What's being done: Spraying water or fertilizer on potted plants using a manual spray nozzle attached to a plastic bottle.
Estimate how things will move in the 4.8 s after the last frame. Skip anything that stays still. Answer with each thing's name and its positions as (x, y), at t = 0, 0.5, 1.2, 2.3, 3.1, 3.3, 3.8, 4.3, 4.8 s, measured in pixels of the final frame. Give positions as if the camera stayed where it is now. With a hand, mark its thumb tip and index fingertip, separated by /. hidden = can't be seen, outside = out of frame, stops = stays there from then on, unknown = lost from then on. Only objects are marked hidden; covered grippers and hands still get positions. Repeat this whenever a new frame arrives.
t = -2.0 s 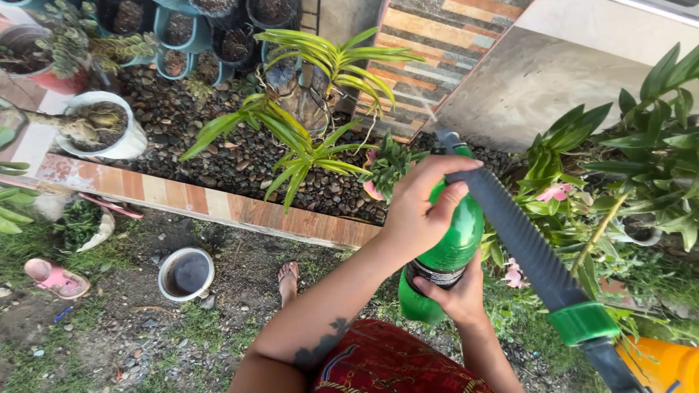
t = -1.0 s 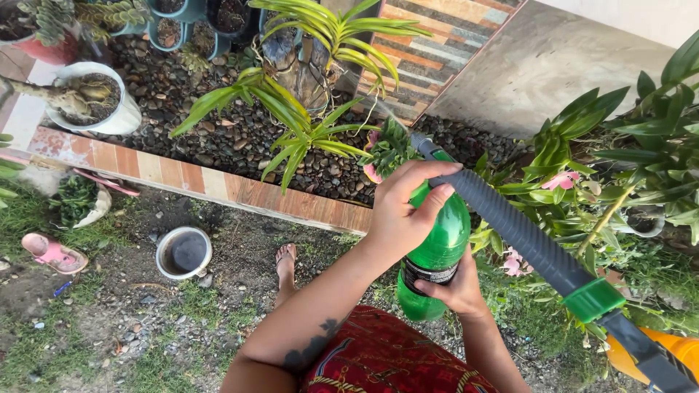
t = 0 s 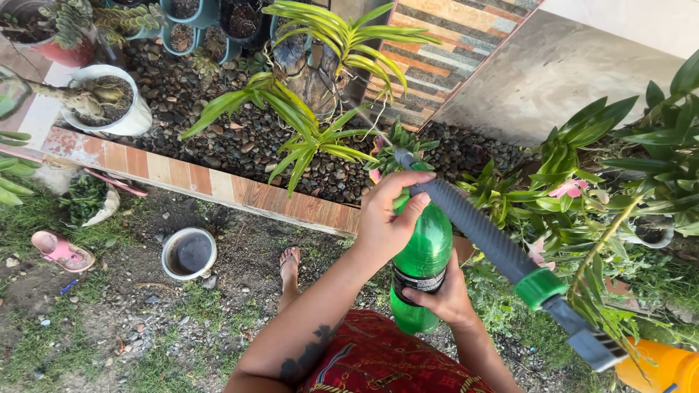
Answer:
green plastic bottle with pump sprayer: (424, 251) (422, 264) (425, 253) (424, 245) (422, 245) (422, 254) (422, 265) (427, 270) (452, 255)
left hand: (427, 195)/(427, 178) (415, 212)/(415, 194) (423, 200)/(423, 184) (418, 192)/(418, 176) (418, 192)/(418, 175) (416, 202)/(415, 185) (415, 214)/(415, 197) (423, 218)/(423, 201) (460, 204)/(464, 186)
right hand: (406, 292)/(431, 237) (408, 305)/(433, 247) (408, 295)/(436, 235) (407, 289)/(437, 225) (406, 288)/(435, 225) (406, 296)/(434, 236) (408, 307)/(435, 251) (412, 311)/(437, 260) (429, 297)/(460, 247)

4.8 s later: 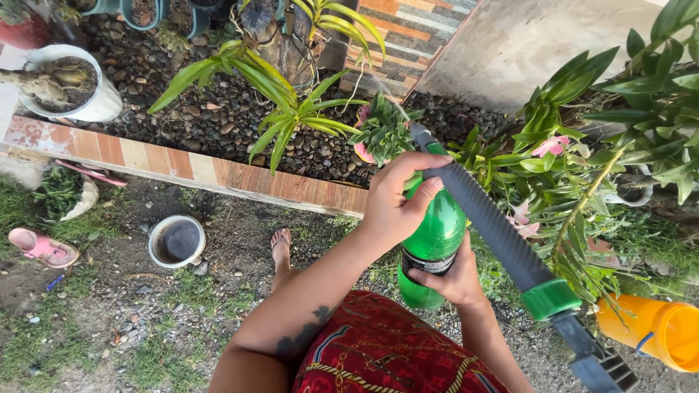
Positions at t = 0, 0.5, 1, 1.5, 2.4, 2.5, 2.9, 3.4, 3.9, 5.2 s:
green plastic bottle with pump sprayer: (434, 231) (437, 232) (428, 236) (420, 243) (382, 244) (378, 245) (380, 242) (399, 229) (396, 225) (402, 210)
left hand: (439, 180)/(442, 160) (442, 180)/(446, 159) (434, 184)/(436, 165) (418, 190)/(418, 173) (359, 205)/(353, 188) (354, 208)/(347, 192) (351, 202)/(344, 185) (378, 182)/(375, 165) (380, 176)/(377, 159) (392, 156)/(390, 138)
right hand: (412, 273)/(443, 220) (414, 273)/(444, 222) (410, 278)/(437, 229) (405, 283)/(430, 235) (386, 289)/(399, 225) (385, 290)/(396, 228) (384, 286)/(390, 236) (393, 269)/(413, 206) (389, 267)/(415, 203) (389, 253)/(419, 188)

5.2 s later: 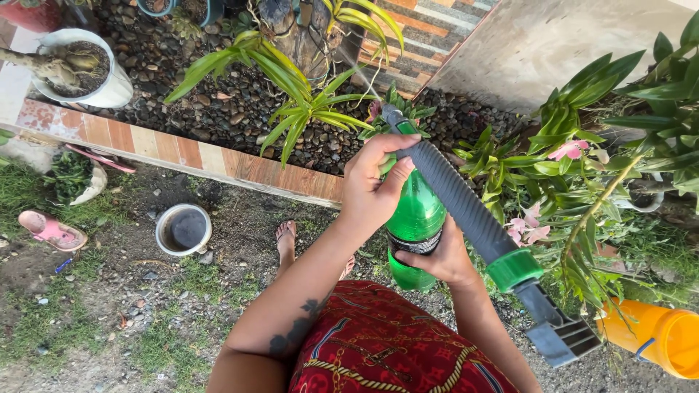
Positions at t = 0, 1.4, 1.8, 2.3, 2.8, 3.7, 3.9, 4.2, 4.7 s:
green plastic bottle with pump sprayer: (416, 214) (387, 209) (388, 208) (389, 208) (394, 212) (412, 215) (416, 214) (419, 216) (408, 226)
left hand: (410, 159)/(411, 140) (371, 154)/(369, 135) (372, 151)/(370, 131) (375, 151)/(373, 130) (383, 155)/(381, 137) (416, 157)/(418, 139) (421, 158)/(424, 139) (426, 161)/(430, 140) (407, 169)/(407, 151)
right hand: (398, 256)/(433, 192) (378, 252)/(404, 183) (378, 250)/(399, 185) (378, 250)/(401, 185) (381, 254)/(407, 190) (389, 255)/(428, 191) (391, 255)/(426, 194) (393, 255)/(430, 196) (390, 263)/(425, 199)

